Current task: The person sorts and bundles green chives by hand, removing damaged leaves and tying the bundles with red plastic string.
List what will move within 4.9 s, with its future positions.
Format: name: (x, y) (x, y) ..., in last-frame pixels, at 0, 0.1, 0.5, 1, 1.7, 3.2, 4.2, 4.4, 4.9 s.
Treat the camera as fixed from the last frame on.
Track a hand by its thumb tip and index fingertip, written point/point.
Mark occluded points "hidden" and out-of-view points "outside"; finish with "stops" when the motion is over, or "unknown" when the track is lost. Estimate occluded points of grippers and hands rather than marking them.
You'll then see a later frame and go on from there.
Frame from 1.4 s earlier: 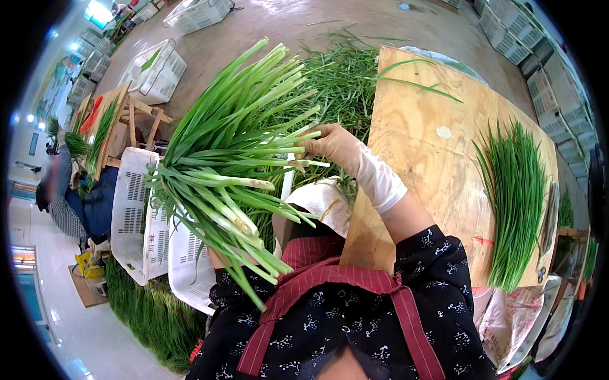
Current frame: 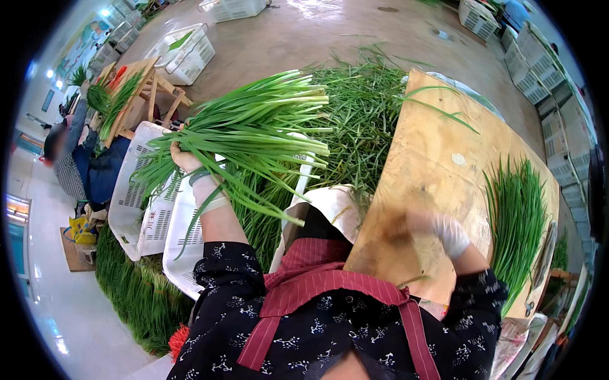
bunch of green chives: (238, 133) (250, 128) (354, 115) (392, 161) (393, 158) (457, 173) (439, 108) (447, 157) (435, 174)
left hand: (174, 138)/(181, 124) (178, 129)/(185, 115) (266, 70)/(286, 59) (354, 112)/(372, 110) (361, 113)/(377, 111) (460, 211)/(457, 195) (438, 138)/(437, 142) (445, 211)/(444, 202) (422, 242)/(427, 235)
right hand: (391, 233)/(383, 226) (404, 151)/(403, 130) (512, 185)/(517, 171) (423, 284)/(420, 274) (456, 152)/(452, 147) (442, 224)/(457, 207) (439, 151)/(443, 148) (443, 202)/(441, 200) (419, 224)/(427, 212)

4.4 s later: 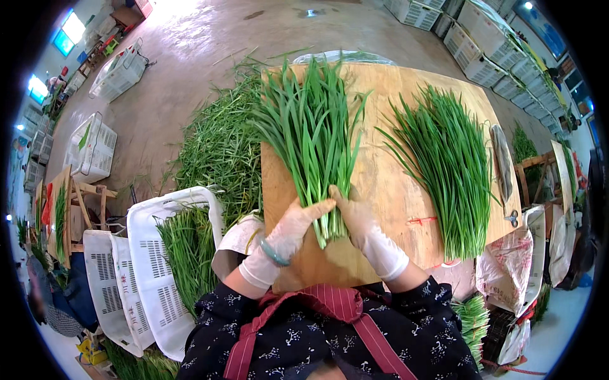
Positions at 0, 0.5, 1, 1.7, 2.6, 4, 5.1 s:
bunch of green chives: (312, 142) (303, 168) (262, 141) (243, 192) (217, 203) (217, 202) (171, 196)
left hand: (329, 200)/(331, 188) (323, 240)/(330, 228) (295, 249)/(283, 218) (173, 260)/(166, 248) (163, 266)/(150, 257) (165, 265)/(165, 250) (182, 269)/(173, 251)
right hand: (331, 188)/(336, 182) (312, 224)/(323, 204) (285, 203)/(272, 191) (402, 134)/(375, 117) (303, 235)/(300, 213) (198, 214)/(211, 210) (321, 200)/(317, 198)

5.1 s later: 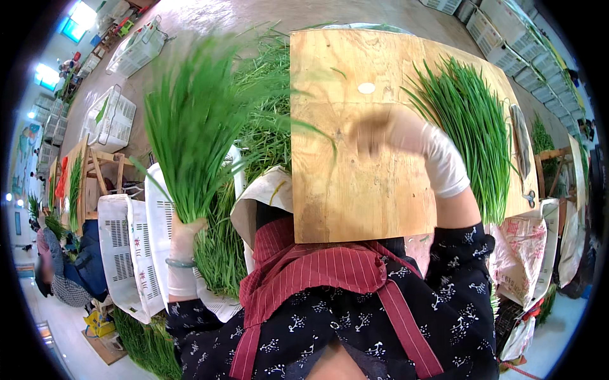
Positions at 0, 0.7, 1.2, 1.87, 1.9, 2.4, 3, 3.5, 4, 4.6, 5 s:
bunch of green chives: (195, 142) (352, 117) (352, 137) (324, 102) (326, 90) (320, 72) (419, 120) (414, 152) (427, 155) (470, 146) (467, 140)
bunch of green chives: (471, 133) (471, 133) (471, 133) (471, 133) (471, 133) (471, 133) (471, 133) (471, 133) (478, 136) (485, 132) (485, 142)
left hand: (200, 218)/(192, 200) (375, 178)/(381, 177) (339, 189)/(341, 176) (341, 118)/(329, 104) (344, 115)/(330, 96) (379, 133)/(362, 91) (429, 146)/(427, 138) (405, 136)/(419, 141) (423, 140)/(431, 145) (481, 139)/(478, 142) (477, 138)/(468, 139)
right hand: (354, 136)/(349, 137) (358, 145)/(356, 153) (378, 164)/(397, 127) (327, 161)/(352, 113) (328, 157)/(355, 106) (347, 128)/(374, 84) (420, 167)/(446, 138) (455, 174)/(480, 139) (477, 186)/(487, 155) (491, 186)/(506, 159) (490, 189)/(505, 159)

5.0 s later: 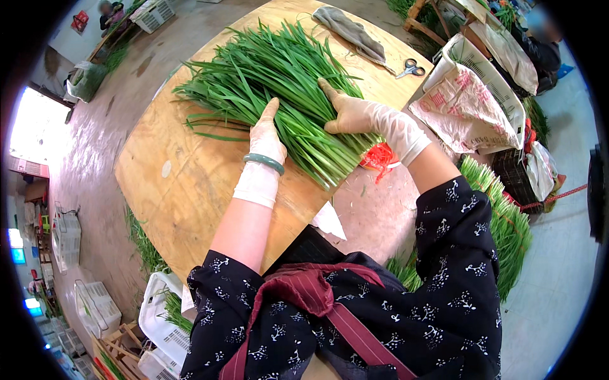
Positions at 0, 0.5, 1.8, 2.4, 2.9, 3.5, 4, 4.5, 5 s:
bunch of green chives: (266, 112) (270, 100) (262, 110) (262, 110) (262, 110) (262, 110) (262, 110) (262, 110) (224, 129)
bunch of green chives: (303, 81) (304, 82) (300, 86) (300, 86) (300, 86) (300, 86) (300, 86) (300, 86) (257, 113)
red plastic string: (277, 168) (277, 168) (280, 154) (262, 149) (263, 153) (259, 154) (258, 153) (261, 150) (195, 151)
left hand: (275, 98)/(277, 102) (278, 96)/(285, 99) (239, 131)/(246, 142) (267, 151)/(262, 146) (261, 152)/(260, 149) (256, 151)/(256, 151) (258, 151)/(256, 150) (260, 147)/(259, 146) (201, 154)/(204, 153)
right hand: (329, 128)/(324, 78) (320, 153)/(320, 86) (281, 150)/(272, 150) (264, 145)/(248, 132) (371, 91)/(372, 89) (359, 87)/(360, 86) (348, 91)/(345, 91) (350, 88)/(350, 89) (276, 117)/(278, 112)

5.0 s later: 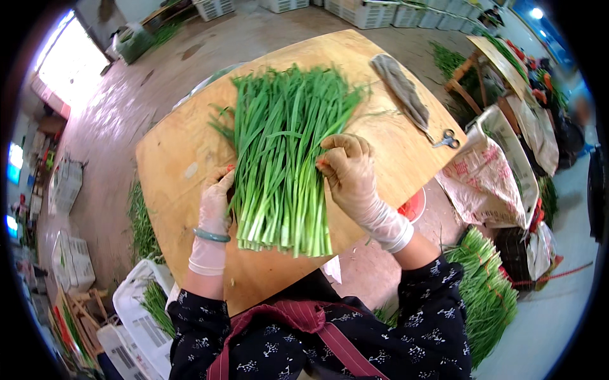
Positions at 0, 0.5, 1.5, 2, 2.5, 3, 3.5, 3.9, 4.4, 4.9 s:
bunch of green chives: (266, 157) (250, 180) (228, 185) (228, 185) (228, 185) (228, 185) (228, 185) (230, 193) (199, 242) (189, 238)
bunch of green chives: (303, 152) (270, 175) (241, 184) (241, 184) (241, 184) (241, 184) (241, 184) (242, 185) (191, 227) (183, 223)
red plastic string: (231, 168) (230, 214) (221, 204) (227, 205) (229, 205) (233, 208) (248, 213) (236, 213) (233, 217) (232, 221)
left hand: (234, 171)/(237, 171) (231, 217)/(230, 217) (225, 204)/(225, 207) (228, 210)/(227, 209) (230, 210)/(231, 205) (226, 208)/(228, 206) (246, 219)/(242, 215) (249, 240)/(221, 208) (249, 272)/(242, 254) (125, 253)/(120, 250)
right hand: (322, 164)/(326, 160) (261, 249)/(257, 241) (236, 203)/(231, 200) (237, 206)/(234, 202) (243, 205)/(232, 205) (240, 213)/(240, 207) (254, 216)/(255, 212) (249, 197)/(252, 204) (223, 207)/(226, 201) (225, 199)/(228, 195)

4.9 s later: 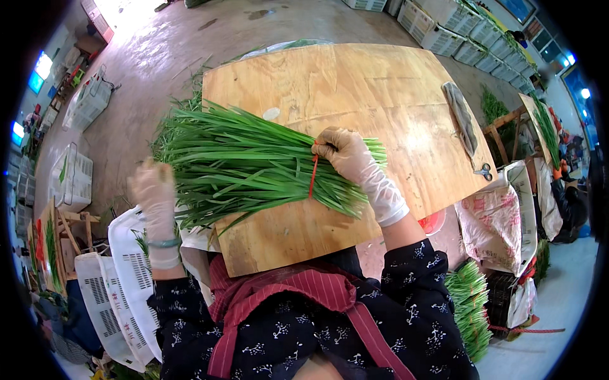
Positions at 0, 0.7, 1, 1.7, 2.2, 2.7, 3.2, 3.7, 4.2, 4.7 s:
bunch of green chives: (266, 171) (263, 168) (275, 164) (257, 192) (248, 173) (226, 133) (293, 63) (303, 57) (204, 201) (235, 206)
bunch of green chives: (268, 154) (265, 153) (275, 150) (256, 178) (246, 161) (231, 127) (300, 57) (311, 48) (201, 192) (232, 194)
red plastic string: (315, 169) (316, 169) (314, 139) (314, 181) (318, 148) (303, 175) (295, 175) (288, 175) (282, 176) (282, 193)
left hand: (167, 170)/(161, 166) (321, 156)/(317, 147) (316, 163)/(309, 130) (319, 207)/(303, 153) (307, 212)/(290, 178) (278, 162)/(279, 147) (296, 141)/(191, 76) (309, 137)/(240, 68) (126, 226)/(127, 212) (276, 238)/(263, 193)
right hand: (317, 147)/(320, 145) (323, 142)/(328, 143) (314, 155)/(319, 151) (325, 151)/(331, 136) (289, 119)/(300, 110) (282, 171)/(280, 106) (328, 141)/(318, 106) (269, 133)/(276, 99) (214, 209)/(197, 192) (300, 219)/(291, 185)

